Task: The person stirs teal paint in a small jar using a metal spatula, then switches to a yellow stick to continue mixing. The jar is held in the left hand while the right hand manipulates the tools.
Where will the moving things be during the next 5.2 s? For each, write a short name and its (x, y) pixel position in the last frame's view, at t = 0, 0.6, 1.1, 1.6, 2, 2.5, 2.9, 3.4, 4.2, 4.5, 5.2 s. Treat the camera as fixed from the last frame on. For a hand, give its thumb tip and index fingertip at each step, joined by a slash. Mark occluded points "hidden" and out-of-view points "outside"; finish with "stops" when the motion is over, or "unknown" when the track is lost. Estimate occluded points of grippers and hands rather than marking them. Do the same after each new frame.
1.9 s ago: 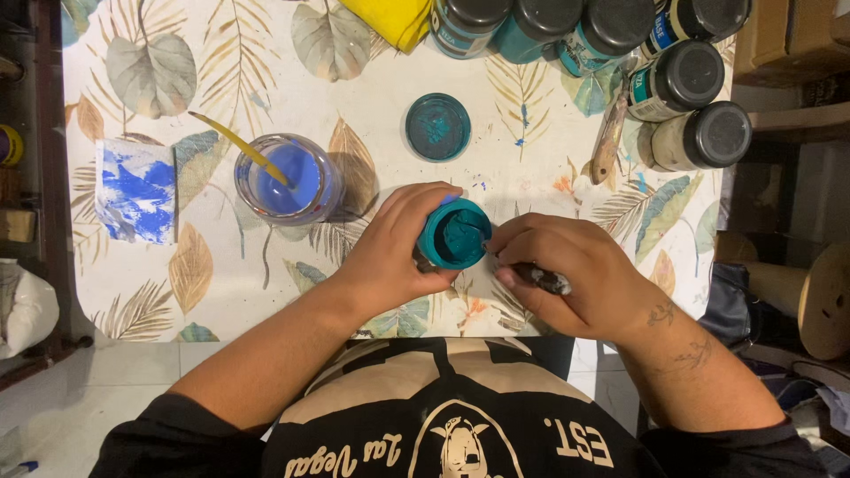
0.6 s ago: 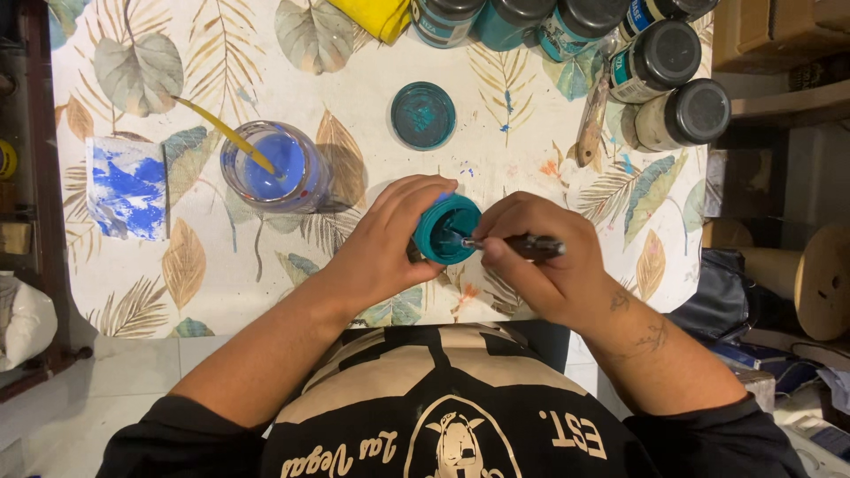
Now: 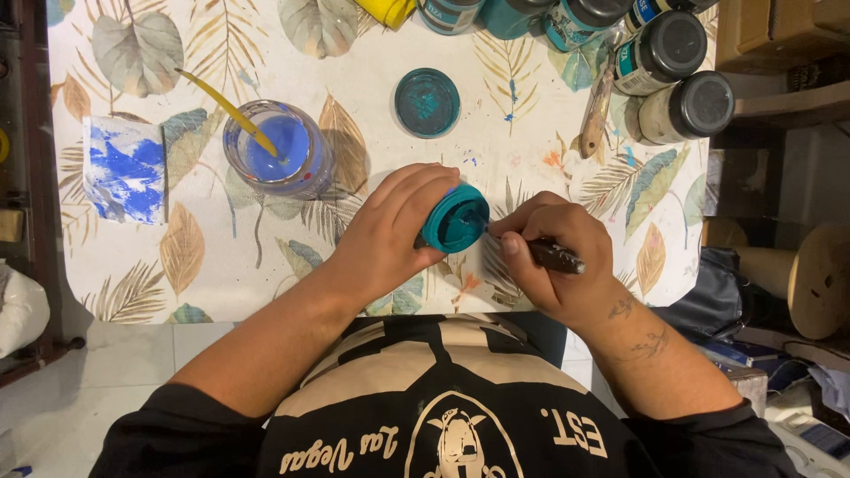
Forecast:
small open jar of teal paint: (454, 220) (443, 200) (443, 197) (445, 195) (445, 193) (445, 193) (446, 193) (444, 194) (437, 199) stops
metal palette knife with dark wooden handle: (523, 244) (519, 240) (467, 274) (470, 270) (475, 273) (475, 268) (474, 264) (521, 250) (537, 253) (535, 248) (537, 259)
left hand: (457, 235)/(458, 178) (462, 233)/(442, 155) (454, 232)/(424, 150) (457, 231)/(429, 157) (461, 230)/(427, 156) (461, 227)/(426, 154) (463, 229)/(428, 156) (458, 227)/(428, 157) (459, 222)/(416, 164) (458, 229)/(415, 159) (456, 230)/(415, 157)
right hand: (507, 231)/(524, 237) (524, 264)/(509, 252) (472, 311)/(458, 300) (471, 309)/(461, 303) (476, 316)/(468, 311) (467, 315)/(460, 307) (462, 300)/(456, 302) (530, 272)/(529, 265) (559, 280)/(572, 271) (557, 280)/(568, 270) (553, 295)/(554, 282)

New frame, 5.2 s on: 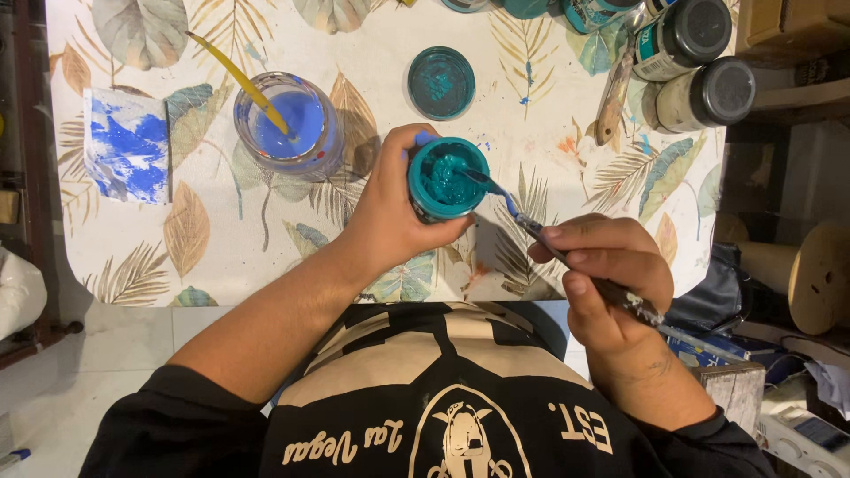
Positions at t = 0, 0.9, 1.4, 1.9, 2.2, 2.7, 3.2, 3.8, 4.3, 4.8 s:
small open jar of teal paint: (448, 179) (444, 181) (450, 176) (444, 172) (443, 171) (436, 165) (435, 171) (443, 189) (449, 186) (438, 181)
metal palette knife with dark wooden handle: (555, 244) (549, 235) (548, 264) (591, 246) (559, 227) (542, 205) (549, 193) (565, 183) (570, 227) (550, 211)
left hand: (468, 215)/(428, 138) (461, 221)/(428, 139) (467, 212)/(436, 137) (459, 206)/(433, 129) (467, 210)/(429, 127) (452, 209)/(422, 124) (446, 214)/(426, 124) (448, 233)/(444, 145) (457, 233)/(442, 141) (442, 224)/(426, 136)
right hand: (571, 281)/(572, 268) (559, 271)/(560, 262) (556, 295)/(548, 294) (621, 275)/(620, 264) (564, 250)/(581, 239) (570, 227)/(567, 218) (586, 208)/(579, 196) (609, 189)/(601, 174) (596, 248)/(596, 235) (591, 231)/(584, 216)

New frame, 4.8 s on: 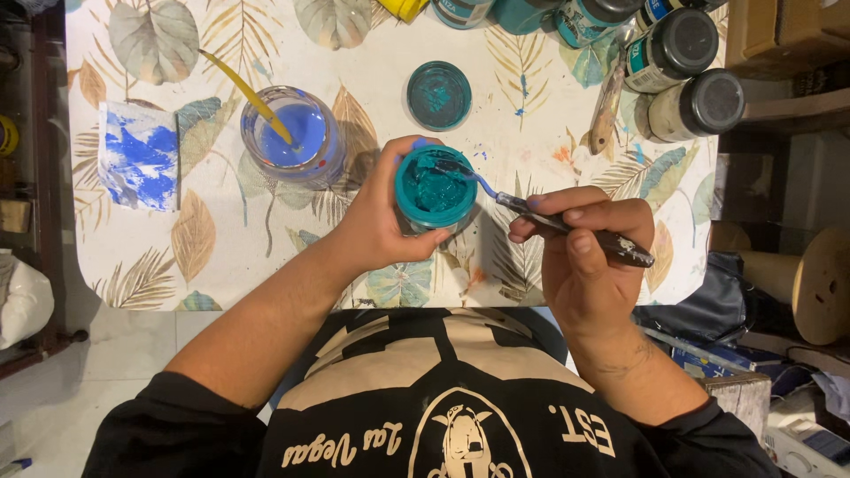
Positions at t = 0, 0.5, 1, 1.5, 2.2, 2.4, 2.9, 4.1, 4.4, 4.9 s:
small open jar of teal paint: (436, 189) (442, 201) (446, 208) (438, 189) (447, 206) (448, 209) (451, 211) (445, 190) (442, 184) (451, 202)
metal palette knife with dark wooden handle: (542, 216) (564, 182) (571, 170) (549, 202) (564, 180) (557, 154) (543, 169) (530, 218) (506, 251) (505, 279)
left hand: (440, 230)/(423, 146) (444, 245)/(440, 160) (453, 250)/(452, 166) (463, 219)/(421, 142) (459, 233)/(443, 161) (458, 238)/(446, 166) (461, 244)/(450, 165) (467, 222)/(433, 149) (467, 231)/(431, 145) (463, 240)/(442, 148)
right hand: (581, 235)/(575, 221) (606, 184)/(595, 171) (603, 164)/(593, 156) (619, 205)/(591, 204) (615, 157)/(619, 146) (592, 131)/(595, 100) (553, 152)/(562, 129) (525, 235)/(535, 217) (510, 276)/(503, 265) (492, 318)/(489, 312)

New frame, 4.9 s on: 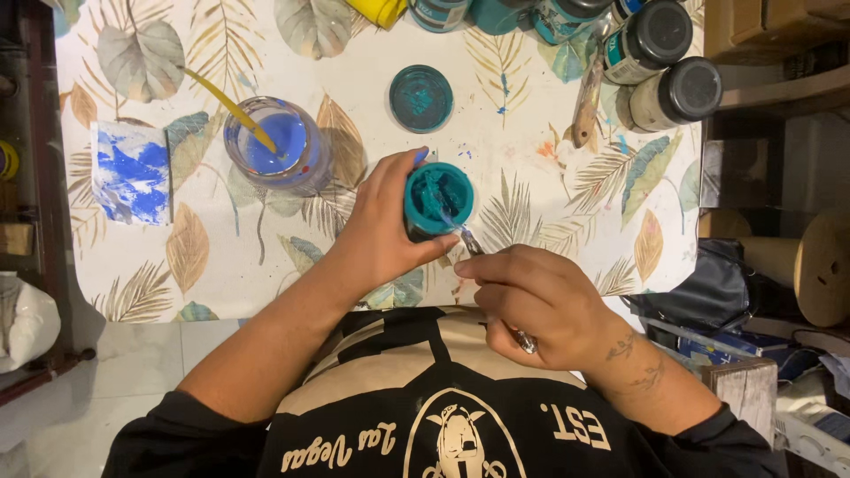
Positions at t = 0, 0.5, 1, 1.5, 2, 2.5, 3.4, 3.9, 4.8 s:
metal palette knife with dark wooden handle: (489, 274) (538, 267) (522, 292) (512, 284) (497, 290) (477, 283) (454, 271) (435, 272) (406, 257)
left hand: (452, 238)/(425, 149) (448, 258)/(413, 162) (451, 251)/(410, 155) (459, 247)/(404, 156) (448, 256)/(419, 169) (456, 246)/(421, 164) (466, 233)/(415, 157) (468, 230)/(416, 159) (446, 217)/(422, 169)
right hand: (477, 311)/(475, 306) (567, 288)/(553, 286) (555, 341)/(517, 323) (505, 316)/(513, 307) (490, 310)/(487, 312) (464, 310)/(464, 308) (437, 297)/(443, 297) (416, 293)/(416, 287) (369, 265)/(379, 259)

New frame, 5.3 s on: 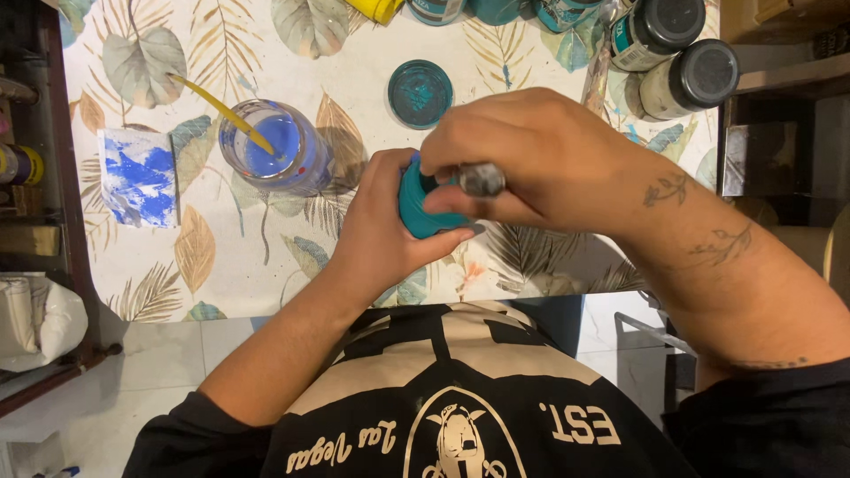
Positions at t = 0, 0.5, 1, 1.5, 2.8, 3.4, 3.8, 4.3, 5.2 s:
small open jar of teal paint: (434, 202) (445, 203) (443, 195) (441, 195) (447, 195) (445, 201) (448, 204) (451, 208) (454, 212)
metal palette knife with dark wooden handle: (462, 179) (440, 133) (540, 257) (532, 260) (486, 266) (467, 272) (443, 285) (425, 286) (426, 287)
left hand: (467, 234)/(424, 170) (477, 233)/(431, 142) (478, 239)/(428, 154) (480, 237)/(427, 158) (460, 236)/(418, 164) (464, 237)/(416, 168) (464, 239)/(417, 175) (449, 238)/(419, 174) (435, 233)/(423, 197)
right hand: (434, 209)/(432, 169) (405, 149)/(431, 127) (531, 294)/(533, 254) (531, 288)/(529, 256) (471, 304)/(476, 283) (444, 306)/(455, 284) (422, 313)/(417, 289) (436, 284)/(413, 294) (431, 293)/(425, 312)

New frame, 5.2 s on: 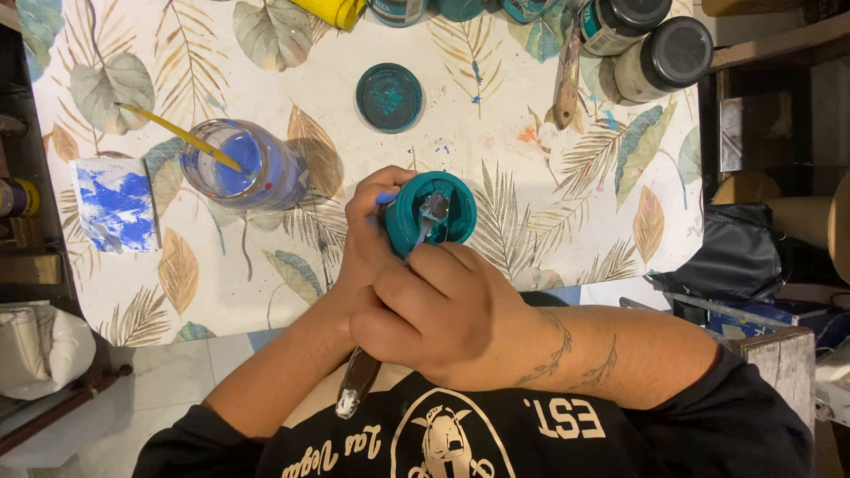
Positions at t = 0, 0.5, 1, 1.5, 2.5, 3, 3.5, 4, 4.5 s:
small open jar of teal paint: (429, 214) (424, 214) (419, 214) (429, 217) (414, 200) (406, 192) (409, 191) (406, 195) (407, 199)
metal palette knife with dark wooden handle: (394, 295) (390, 316) (417, 313) (382, 289) (405, 270) (462, 250) (474, 254) (492, 233) (484, 242)
left hand: (412, 236)/(396, 201) (457, 247)/(390, 182) (454, 248)/(386, 183) (457, 261)/(400, 188) (436, 231)/(410, 192) (431, 216)/(367, 152) (425, 215)/(373, 152) (424, 222)/(371, 160) (423, 226)/(375, 162)
right hand: (399, 301)/(395, 320) (381, 340)/(379, 335) (372, 353)/(400, 328) (374, 305)/(366, 307) (361, 259)/(399, 246) (449, 267)/(454, 258) (461, 260)/(465, 258) (485, 239)/(483, 236) (473, 258)/(472, 251)

